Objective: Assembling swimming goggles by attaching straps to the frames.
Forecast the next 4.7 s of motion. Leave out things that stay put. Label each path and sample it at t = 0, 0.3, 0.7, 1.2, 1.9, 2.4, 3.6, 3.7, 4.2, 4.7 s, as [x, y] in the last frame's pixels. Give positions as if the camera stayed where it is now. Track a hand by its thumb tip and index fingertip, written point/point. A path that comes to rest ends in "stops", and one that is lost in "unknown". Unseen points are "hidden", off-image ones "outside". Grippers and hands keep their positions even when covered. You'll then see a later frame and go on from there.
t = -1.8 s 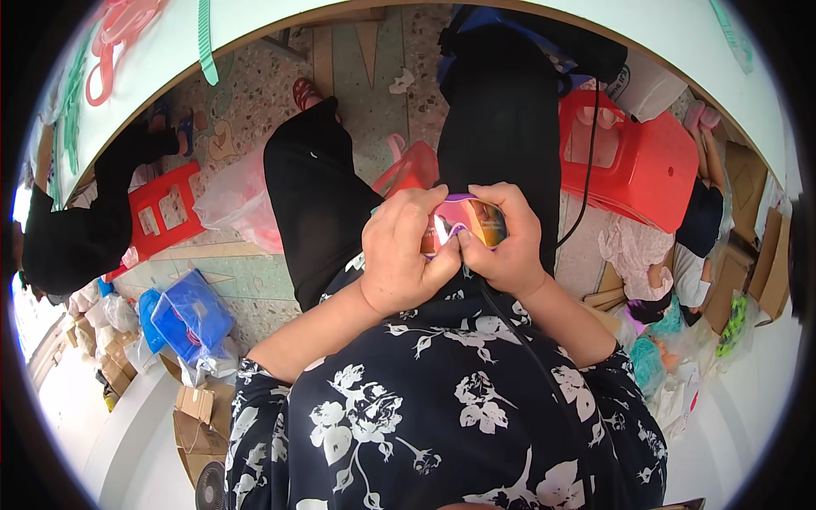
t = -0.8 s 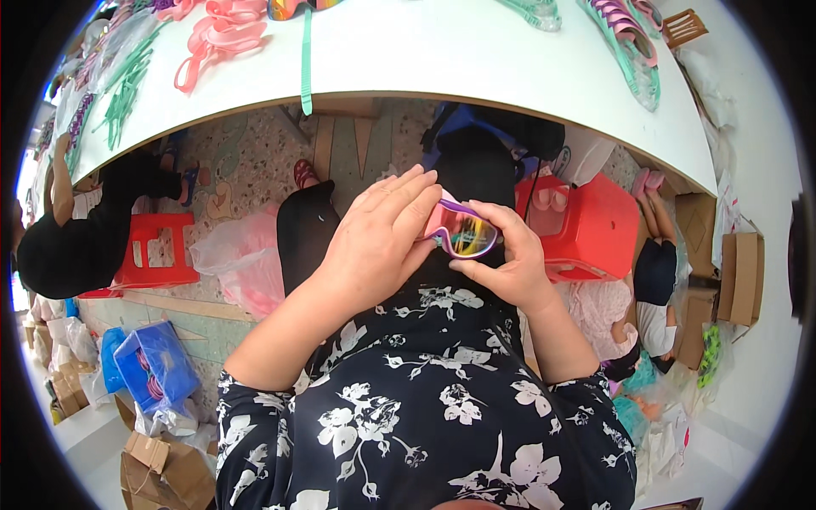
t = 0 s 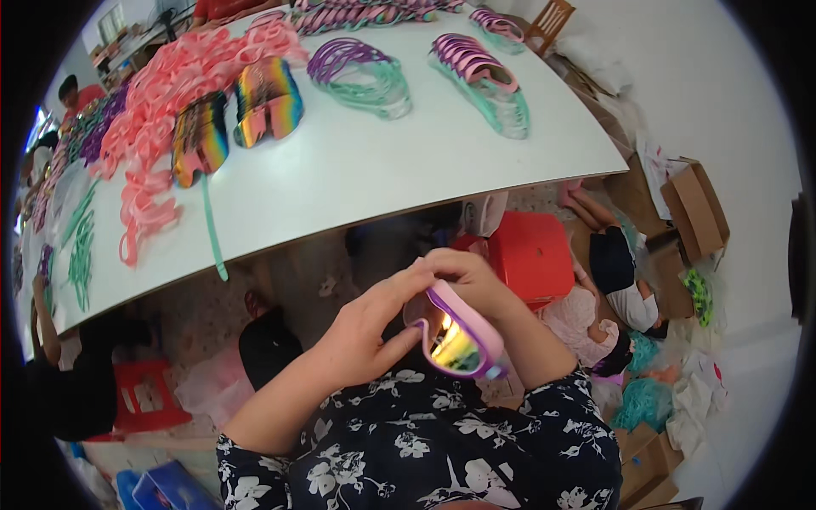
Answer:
purple and pink goggles with green strap: [451, 331] [533, 153] [507, 86] [498, 82] [488, 76] [498, 86] stops
rainbow mirrored lens: [269, 120] [269, 120] [269, 120] [269, 120] [269, 120] [267, 110] [303, 241] [306, 273] [351, 294] [354, 317]
pink silicone goggle gasket: hidden hidden hidden hidden hidden hidden hidden [127, 184] [115, 208] [304, 337]
left hand: [417, 334]/[427, 275] [386, 314]/[379, 267] [349, 331]/[343, 310] [360, 335]/[354, 315] [358, 344]/[350, 328] [316, 345]/[308, 354] [115, 192]/[112, 176] [112, 190]/[109, 175] [100, 218]/[101, 194] [286, 335]/[283, 317]
right hand: [425, 290]/[415, 278] [565, 136]/[560, 126] [529, 92]/[532, 96] [504, 75]/[515, 65] [485, 66]/[513, 58] [227, 164]/[221, 151] [289, 267]/[283, 232] [303, 292]/[292, 258] [353, 318]/[350, 287] [358, 338]/[360, 309]

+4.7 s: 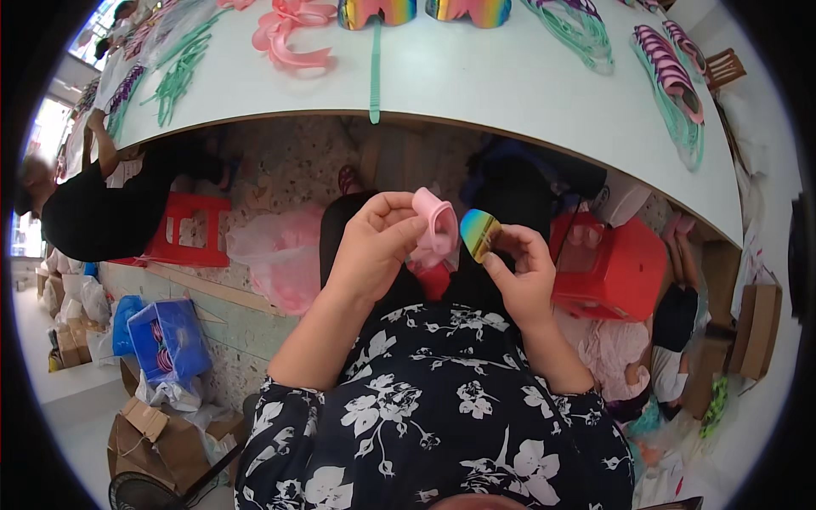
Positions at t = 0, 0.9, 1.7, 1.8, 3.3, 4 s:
rainbow mirrored lens: [481, 235] [456, 239] [460, 247] [460, 247] [438, 270] [432, 281]
pink silicone goggle gasket: [435, 229] [431, 233] [442, 240] [442, 240] [425, 267] [431, 278]
left hand: [420, 218]/[420, 198] [419, 207]/[425, 208] [430, 224]/[444, 217] [431, 228]/[444, 219] [440, 305]/[450, 247] [423, 313]/[440, 254]
right hand: [483, 257]/[499, 229] [467, 262]/[481, 235] [470, 268]/[484, 242] [471, 268]/[485, 242] [457, 286]/[464, 258] [467, 278]/[454, 249]

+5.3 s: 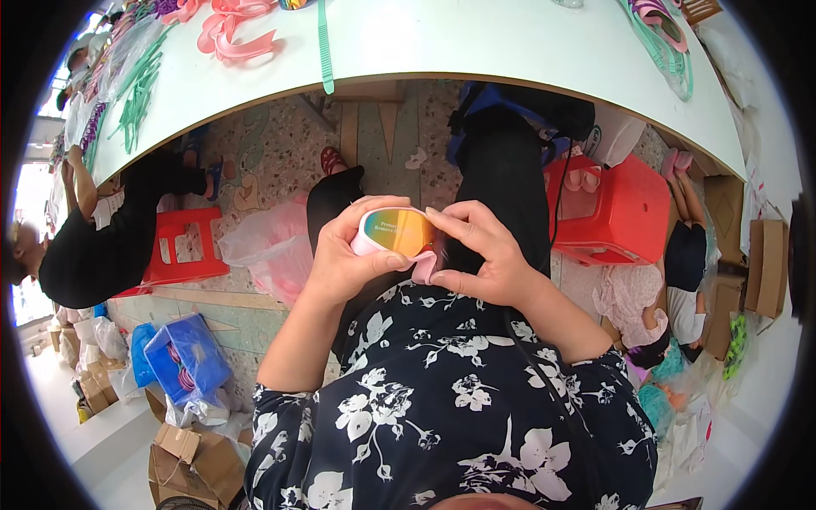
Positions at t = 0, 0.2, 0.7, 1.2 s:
rainbow mirrored lens: [408, 235] [407, 236] [414, 238] [451, 240]
pink silicone goggle gasket: [407, 242] [406, 243] [414, 244] [448, 228]
left hand: [405, 264]/[401, 205] [404, 271]/[399, 203] [403, 265]/[403, 205] [440, 256]/[435, 209]
right hand: [437, 279]/[430, 216] [437, 281]/[435, 224] [441, 276]/[441, 224] [484, 231]/[454, 199]

